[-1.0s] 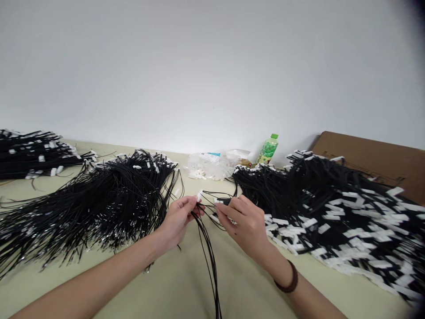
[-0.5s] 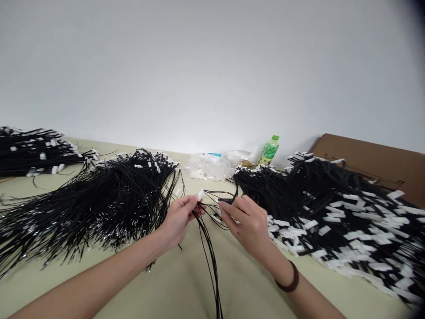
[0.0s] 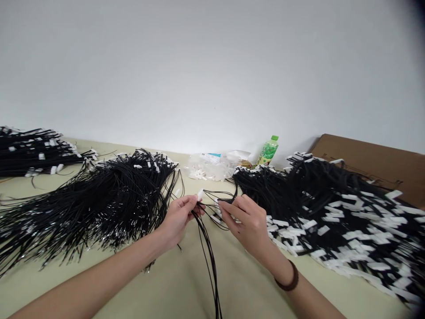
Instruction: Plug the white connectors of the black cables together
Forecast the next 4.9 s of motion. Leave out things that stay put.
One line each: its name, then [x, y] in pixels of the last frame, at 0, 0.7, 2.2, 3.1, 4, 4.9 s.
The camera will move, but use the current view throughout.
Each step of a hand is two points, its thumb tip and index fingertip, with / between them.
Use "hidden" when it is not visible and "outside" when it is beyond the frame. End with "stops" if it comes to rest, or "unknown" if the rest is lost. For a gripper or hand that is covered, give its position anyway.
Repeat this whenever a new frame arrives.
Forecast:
left hand: [203, 195]/[203, 202] [202, 195]/[203, 201] [209, 200]/[208, 210] [208, 200]/[207, 210] [206, 198]/[206, 207] [205, 197]/[204, 206]
right hand: [224, 208]/[220, 206] [227, 205]/[222, 204] [222, 207]/[221, 209] [217, 213]/[211, 204] [248, 191]/[241, 190] [224, 206]/[223, 212]

